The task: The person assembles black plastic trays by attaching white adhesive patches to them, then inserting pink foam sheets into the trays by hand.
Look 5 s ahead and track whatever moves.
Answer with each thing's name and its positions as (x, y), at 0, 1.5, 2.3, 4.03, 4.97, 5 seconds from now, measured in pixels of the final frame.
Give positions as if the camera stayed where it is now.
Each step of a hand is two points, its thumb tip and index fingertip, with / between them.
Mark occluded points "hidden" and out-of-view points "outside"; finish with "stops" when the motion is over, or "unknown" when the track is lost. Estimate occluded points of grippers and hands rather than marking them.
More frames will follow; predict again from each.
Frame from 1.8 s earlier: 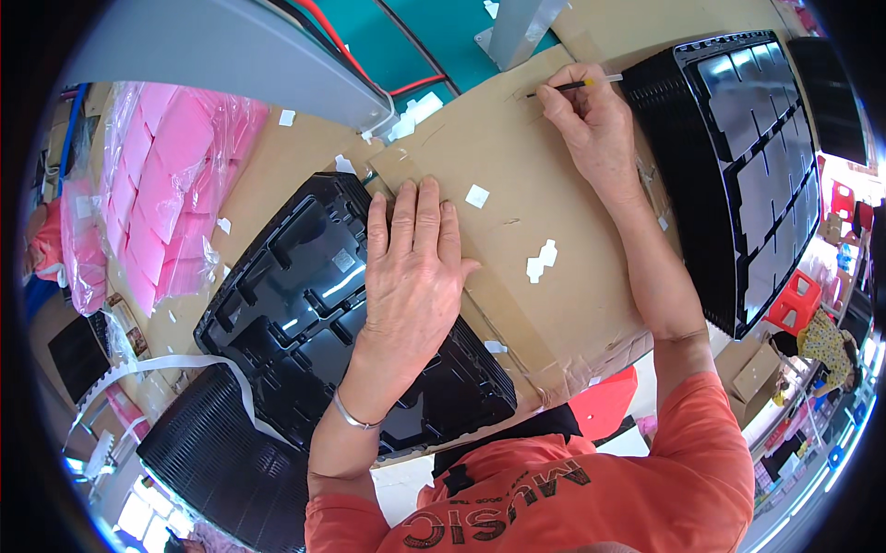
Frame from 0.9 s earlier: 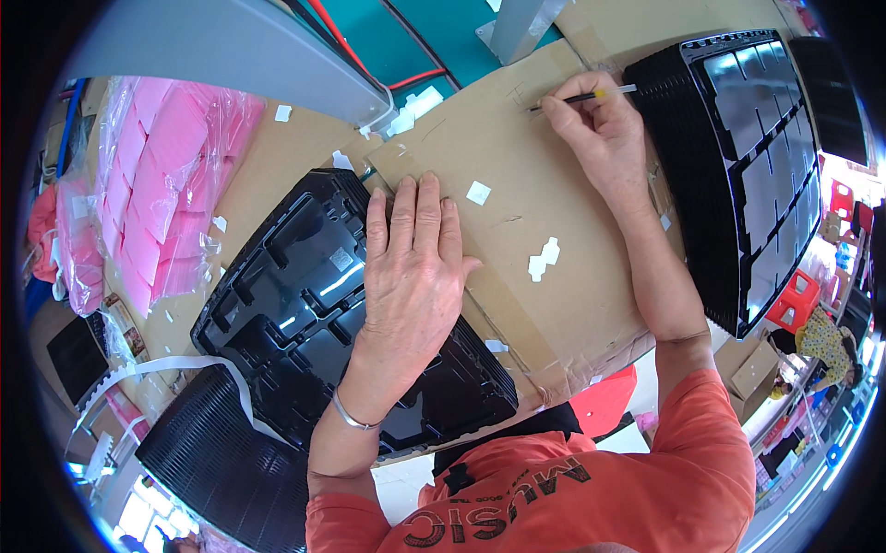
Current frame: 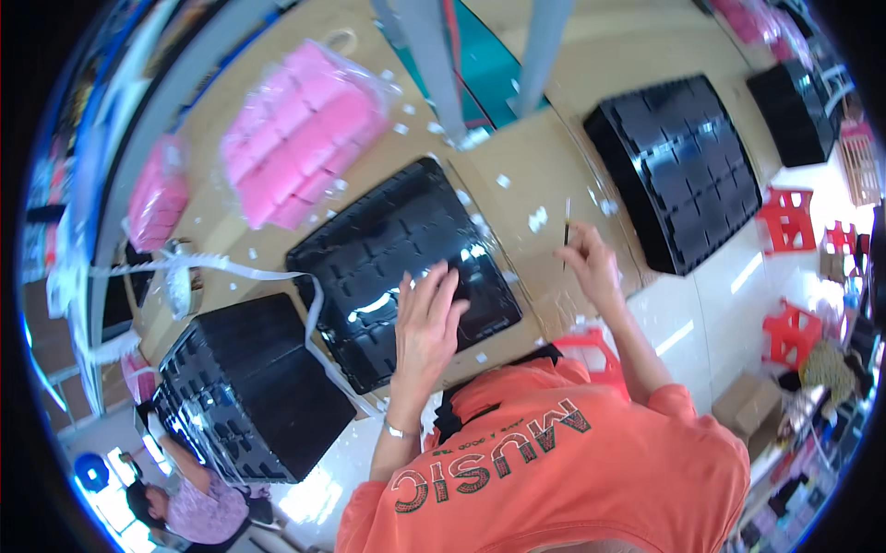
white strip of adhesive patches: (228, 265) (228, 265) (262, 273) (285, 296) (230, 252) (232, 253)
left hand: (464, 304)/(456, 277) (262, 501)/(249, 488) (273, 444)/(240, 423) (383, 441)/(368, 434) (306, 409)/(303, 413) (305, 413)/(301, 415)
right hand: (563, 248)/(570, 232) (84, 297)/(81, 289) (288, 441)/(270, 422) (285, 373)/(292, 369) (302, 413)/(296, 412) (301, 415)/(295, 413)

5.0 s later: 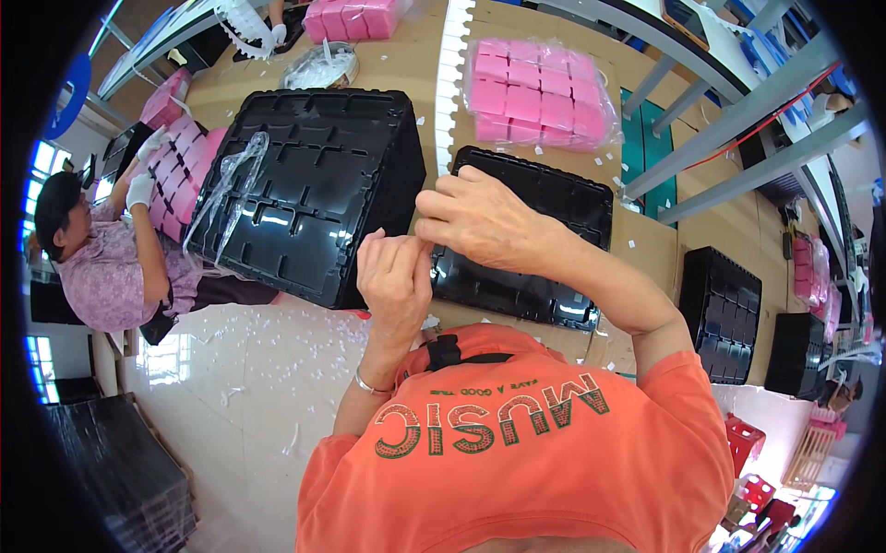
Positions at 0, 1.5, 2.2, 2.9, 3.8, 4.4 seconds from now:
white strip of adhesive patches: (447, 90) hidden (433, 35) stops
left hand: (426, 245)/(425, 243) (403, 355)/(399, 346) (457, 198)/(454, 184) (455, 105)/(434, 96) (466, 85)/(465, 90) (480, 66)/(479, 72)
right hand: (443, 240)/(441, 233) (587, 211)/(573, 192) (604, 252)/(611, 249) (582, 163)/(588, 154) (595, 125)/(593, 120) (577, 131)/(568, 143)

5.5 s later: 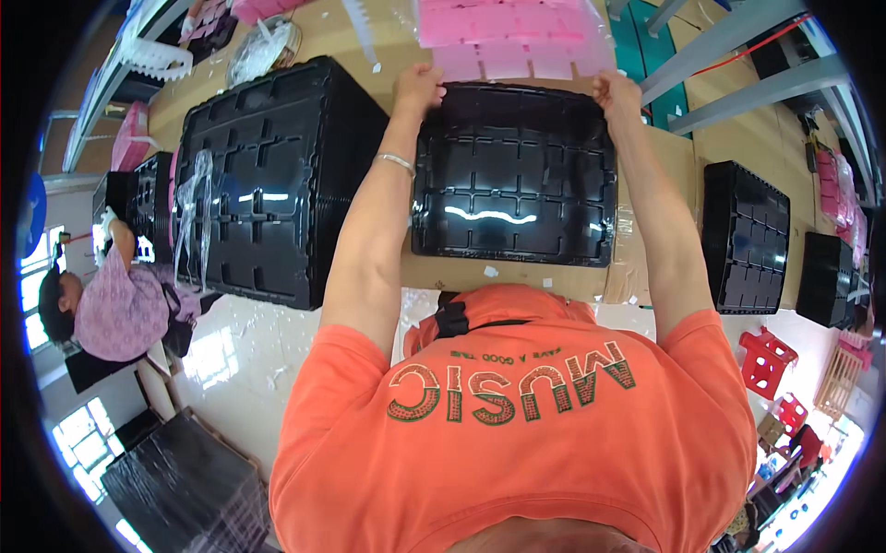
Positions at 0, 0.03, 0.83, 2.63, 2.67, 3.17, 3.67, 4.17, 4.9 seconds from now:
pink foam sheet: (512, 35) (511, 35) (509, 56) (517, 168) (517, 170) (520, 178) stops
left hand: (435, 81)/(432, 82) (430, 81)/(426, 81) (409, 80)/(386, 74) (445, 214)/(428, 188) (445, 216)/(427, 190) (441, 224)/(426, 193) (446, 237)/(435, 212) (461, 261)/(453, 236) (473, 161)/(461, 138)
right hand: (599, 77)/(597, 80) (598, 70)/(596, 74) (636, 107)/(635, 105) (597, 218)/(611, 194) (596, 221)/(611, 197) (596, 236)/(612, 211) (606, 255)/(606, 231) (594, 263)/(585, 239) (582, 173)/(590, 145)

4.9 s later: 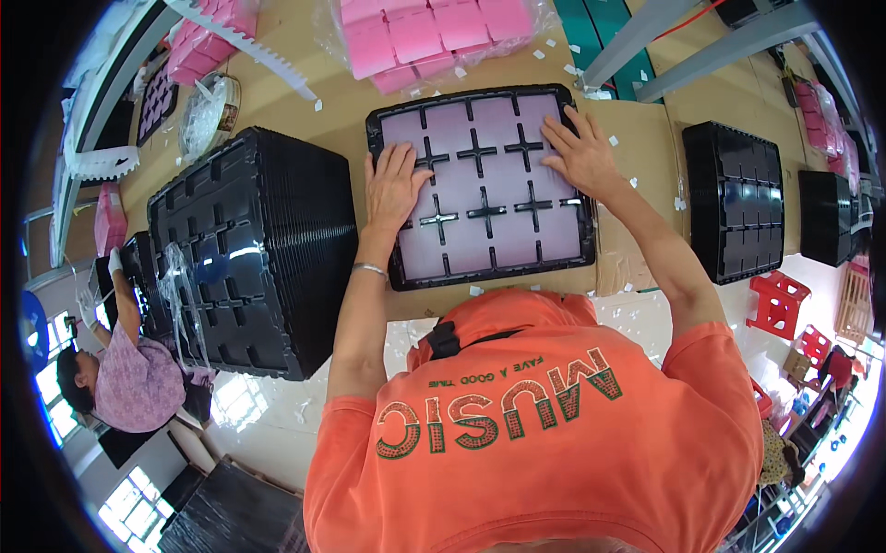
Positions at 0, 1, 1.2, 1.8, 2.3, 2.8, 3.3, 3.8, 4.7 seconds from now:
black plastic tray: (482, 184) (482, 184) (479, 183) (484, 179) (467, 179) (439, 197) (467, 190) (478, 180) (477, 163)
pink foam sheet: (482, 184) (481, 182) (480, 181) (481, 178) (466, 179) (438, 197) (464, 191) (479, 178) (481, 151)
stack of black plastic trays: (734, 200) (734, 200) (734, 200) (734, 200) (734, 200) (727, 202) (690, 193) (698, 204) (698, 204)
left hand: (429, 173)/(412, 151) (411, 142)/(399, 130) (380, 169)/(370, 168) (368, 181)/(373, 186) (349, 193)/(356, 197) (352, 204)/(345, 210) (363, 197)/(362, 202) (378, 184)/(373, 181) (341, 133)/(334, 145)
right hand: (545, 159)/(548, 127) (548, 135)/(551, 109) (581, 142)/(589, 132) (586, 160)/(584, 166) (782, 208)/(787, 196) (778, 189)/(777, 192) (754, 180)/(752, 185) (626, 160)/(625, 150) (630, 100)/(620, 95)

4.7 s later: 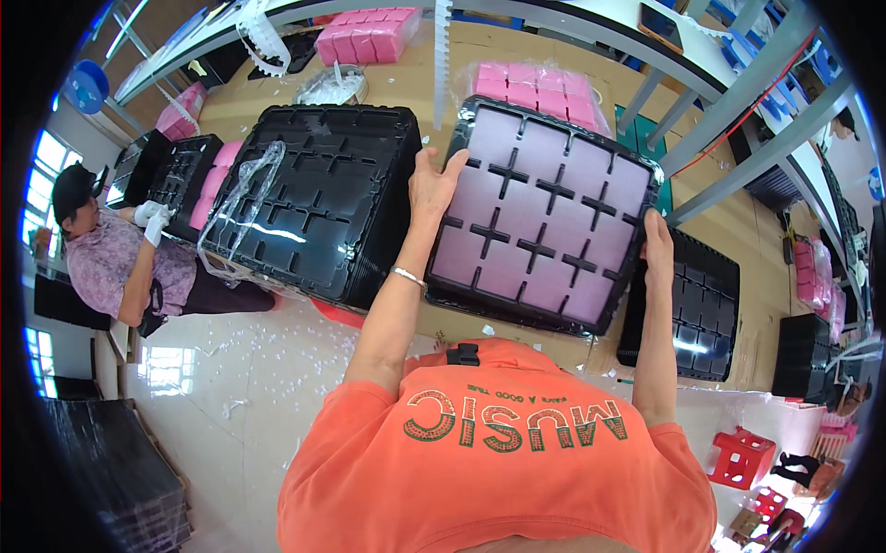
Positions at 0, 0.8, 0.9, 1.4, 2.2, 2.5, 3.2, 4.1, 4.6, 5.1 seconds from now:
white strip of adhesive patches: (442, 62) (442, 62) (442, 62) (442, 62) (442, 62) (442, 62) (465, 57) (454, 127) (461, 127) (436, 128)
black plastic tray: (543, 214) (688, 180) (717, 274) (701, 308) (695, 287) stops
pink foam sheet: (543, 214) (685, 189) hidden hidden hidden hidden hidden hidden hidden hidden
left hand: (460, 152)/(440, 162) (498, 128)/(505, 110) (586, 197)/(595, 181) (633, 322)/(642, 322) (637, 344)/(647, 326) (590, 277)/(598, 243) (433, 254)/(429, 225) (456, 187)/(452, 184) (459, 191)/(457, 189) (435, 184)/(438, 181)
right hand: (653, 211)/(646, 211) (806, 277)/(781, 269) (817, 329)/(796, 307) (731, 373)/(739, 355) (732, 347)/(741, 344) (701, 273)/(705, 260) (454, 110)/(462, 113) (488, 165)/(489, 175) (472, 180)/(476, 187) (488, 187)/(493, 185)

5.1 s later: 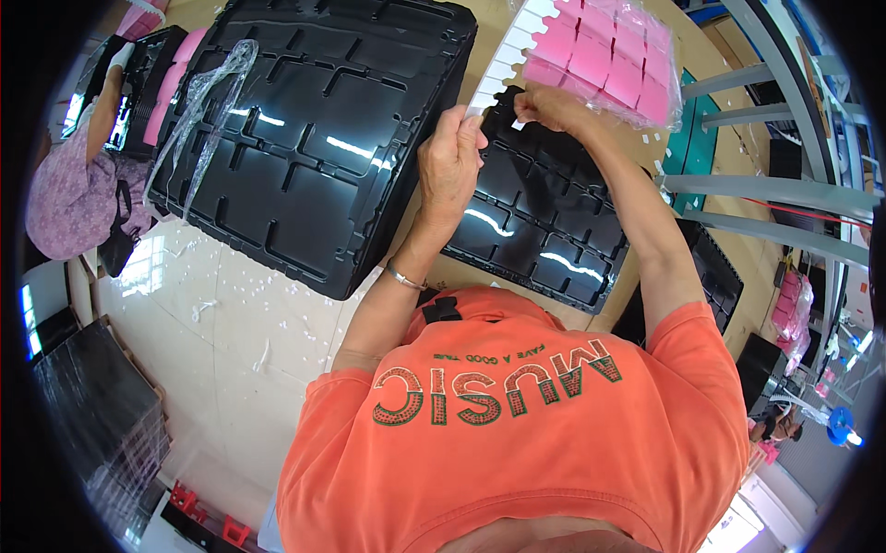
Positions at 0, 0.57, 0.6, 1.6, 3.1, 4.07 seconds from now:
white strip of adhesive patches: (508, 55) (523, 56) (526, 58) (521, 58) (526, 24) hidden
left hand: (476, 120)/(480, 113) (494, 128)/(494, 125) (493, 127)/(493, 124) (495, 116)/(496, 116) (494, 112)/(495, 113) (453, 215)/(442, 188)
right hand: (525, 115)/(531, 114) (510, 104)/(507, 103) (510, 106)/(509, 107) (498, 148)/(507, 134) (535, 89)/(530, 81) (588, 270)/(595, 267)

